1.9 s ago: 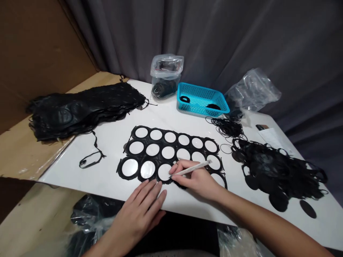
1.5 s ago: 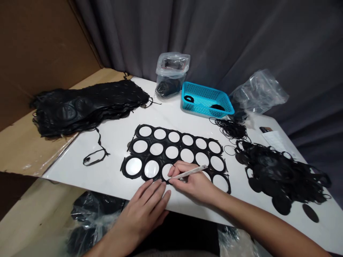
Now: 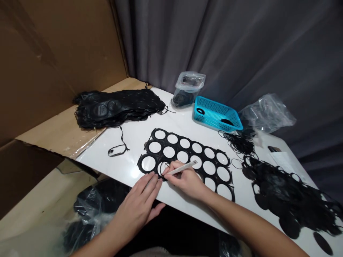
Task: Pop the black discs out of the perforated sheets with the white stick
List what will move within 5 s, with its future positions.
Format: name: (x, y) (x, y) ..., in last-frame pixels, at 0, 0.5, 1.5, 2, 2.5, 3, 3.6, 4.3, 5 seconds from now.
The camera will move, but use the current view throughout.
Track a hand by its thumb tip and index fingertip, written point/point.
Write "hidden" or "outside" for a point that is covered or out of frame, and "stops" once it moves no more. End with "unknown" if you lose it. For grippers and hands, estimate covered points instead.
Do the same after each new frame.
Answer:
white stick: (182, 168) (195, 141) (163, 165) (160, 167) (167, 141) (168, 144) (161, 157) (183, 147) (175, 167)
bunch of thin black rings: (163, 168) (180, 141) (144, 165) (144, 161) (151, 146) (152, 147) (151, 148) (168, 150) (166, 154)
left hand: (162, 200)/(163, 182) (162, 198)/(166, 182) (145, 195)/(147, 177) (145, 194)/(148, 177) (155, 166)/(153, 154) (152, 166)/(152, 155) (151, 166)/(154, 157) (163, 170)/(166, 157) (161, 171)/(167, 160)
right hand: (167, 173)/(169, 178) (184, 142)/(181, 145) (149, 170)/(150, 176) (155, 161)/(151, 163) (156, 147)/(161, 150) (155, 151)/(160, 154) (156, 149)/(156, 153) (169, 153)/(174, 155) (168, 159)/(166, 162)

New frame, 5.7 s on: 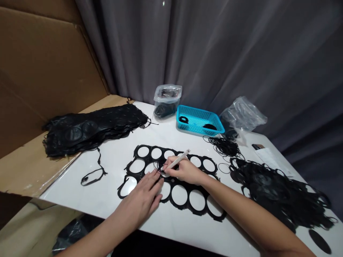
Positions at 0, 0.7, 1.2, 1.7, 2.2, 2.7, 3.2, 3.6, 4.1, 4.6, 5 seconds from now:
white stick: (176, 161) (179, 169) (185, 136) (197, 167) (240, 152) (242, 150) (232, 152) (228, 151) (239, 149) (225, 157) (223, 153)
black perforated rubber sheet: (173, 180) (173, 180) (173, 180) (173, 180) (173, 180) (172, 172) (176, 171) (171, 174) stops
bunch of thin black rings: (160, 166) (161, 169) (177, 134) (180, 169) (219, 149) (232, 157) (217, 150) (212, 149) (220, 148) (215, 154) (211, 152)
left hand: (161, 193)/(167, 181) (159, 193)/(167, 180) (156, 192)/(165, 181) (174, 194)/(181, 179) (171, 199)/(182, 182) (203, 217)/(217, 193) (242, 224)/(240, 197) (189, 196)/(198, 175) (187, 201)/(203, 181) (204, 195)/(212, 174) (196, 192)/(200, 173)
right hand: (166, 169)/(169, 171) (168, 175)/(171, 177) (184, 137)/(183, 140) (185, 173)/(188, 176) (223, 146)/(227, 148) (243, 145)/(247, 146) (219, 150)/(223, 155) (215, 149)/(219, 154) (225, 145)/(228, 149) (212, 160)/(218, 164) (209, 154)/(213, 158)

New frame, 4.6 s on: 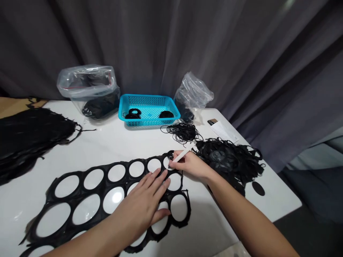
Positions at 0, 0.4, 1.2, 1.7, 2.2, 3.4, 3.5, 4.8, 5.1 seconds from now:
white stick: (182, 155) (177, 154) (167, 173) (168, 139) (148, 167) (126, 172) (125, 172) (190, 119) (192, 117)
bunch of thin black rings: (171, 156) (165, 158) (153, 166) (153, 151) (133, 176) (108, 183) (107, 185) (177, 132) hidden
left hand: (168, 210)/(172, 181) (158, 214)/(158, 186) (152, 211)/(157, 190) (139, 213)/(142, 190) (136, 217)/(138, 193) (114, 217)/(114, 193) (114, 218)/(114, 194) (111, 212)/(113, 190) (93, 225)/(91, 197)
right hand: (169, 165)/(176, 165) (162, 161)/(169, 163) (153, 179)/(156, 183) (153, 148)/(161, 150) (133, 180)/(141, 182) (109, 187)/(119, 187) (108, 189)/(118, 188) (175, 125)/(182, 125) (186, 126)/(190, 127)

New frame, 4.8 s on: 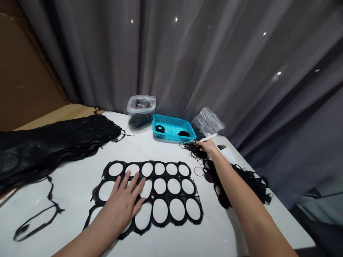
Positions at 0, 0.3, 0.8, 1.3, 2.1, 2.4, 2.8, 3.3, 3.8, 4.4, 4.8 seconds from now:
white stick: (207, 138) (209, 137) (153, 159) (146, 166) (158, 137) (133, 159) (128, 166) (120, 186) (193, 137) (221, 153) (201, 168)
bunch of thin black rings: hidden hidden hidden hidden (153, 139) (118, 170) (113, 175) (112, 175) (179, 144) hidden hidden
left hand: (143, 195)/(145, 180) (136, 197)/(134, 179) (130, 200)/(131, 183) (129, 200)/(132, 183) (129, 199)/(131, 184) (120, 198)/(118, 185) (119, 198)/(118, 185) (116, 196)/(118, 186) (114, 194)/(116, 183) (152, 184)/(149, 172) (181, 192)/(186, 178)
right hand: (194, 141)/(200, 141) (203, 143)/(206, 145) (139, 167)/(141, 168) (133, 177)/(134, 177) (153, 137)/(153, 140) (119, 170)/(124, 171) (115, 177)/(116, 180) (113, 183)/(114, 186) (178, 139)/(182, 143) (208, 156)/(207, 158) (189, 170)/(189, 173)

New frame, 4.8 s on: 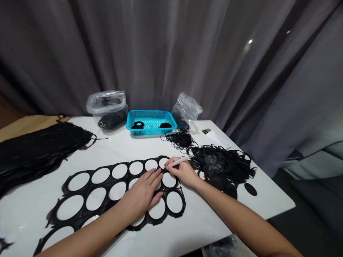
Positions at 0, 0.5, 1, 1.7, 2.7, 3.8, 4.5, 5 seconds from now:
white stick: (180, 161) (178, 164) (201, 140) (184, 182) (197, 205) (191, 219) (194, 180) (190, 202)
bunch of thin black rings: hidden hidden hidden (169, 180) (176, 202) (175, 207) (173, 198) (177, 203)
left hand: (161, 191)/(165, 175) (163, 192)/(166, 175) (164, 192)/(166, 176) (160, 207)/(169, 191) (161, 235)/(175, 216) (159, 234)/(175, 216) (176, 204)/(176, 176) (165, 200)/(168, 174)
right hand: (167, 166)/(168, 168) (168, 168)/(167, 170) (190, 142)/(191, 146) (172, 185)/(171, 188) (181, 208)/(178, 209) (177, 217)/(175, 221) (175, 192)/(182, 193) (186, 200)/(189, 194)

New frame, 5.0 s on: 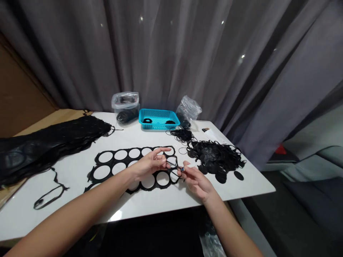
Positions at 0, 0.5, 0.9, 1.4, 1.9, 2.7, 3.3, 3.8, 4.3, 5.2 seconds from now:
white stick: (186, 171) (186, 166) (177, 180) (172, 188) (173, 157) (168, 175) (176, 138) (168, 149) (164, 156) (156, 148)
bunch of thin black rings: (177, 170) (172, 170) (164, 177) (163, 177) (162, 164) (160, 164) (166, 143) (158, 151) (157, 151) (146, 153)
left hand: (170, 163)/(172, 152) (160, 185)/(162, 185) (159, 203)/(162, 188) (158, 203)/(162, 189) (159, 185)/(159, 171) (159, 186)/(160, 172) (158, 178)/(159, 167) (160, 176)/(160, 163) (160, 176)/(160, 163) (148, 174)/(147, 162)
right hand: (184, 167)/(186, 167) (171, 170)/(177, 173) (165, 183)/(166, 187) (170, 180)/(166, 182) (163, 164)/(168, 165) (161, 170)/(161, 173) (167, 143)/(171, 146) (158, 153)/(162, 156) (160, 153)/(160, 156) (146, 155)/(151, 157)

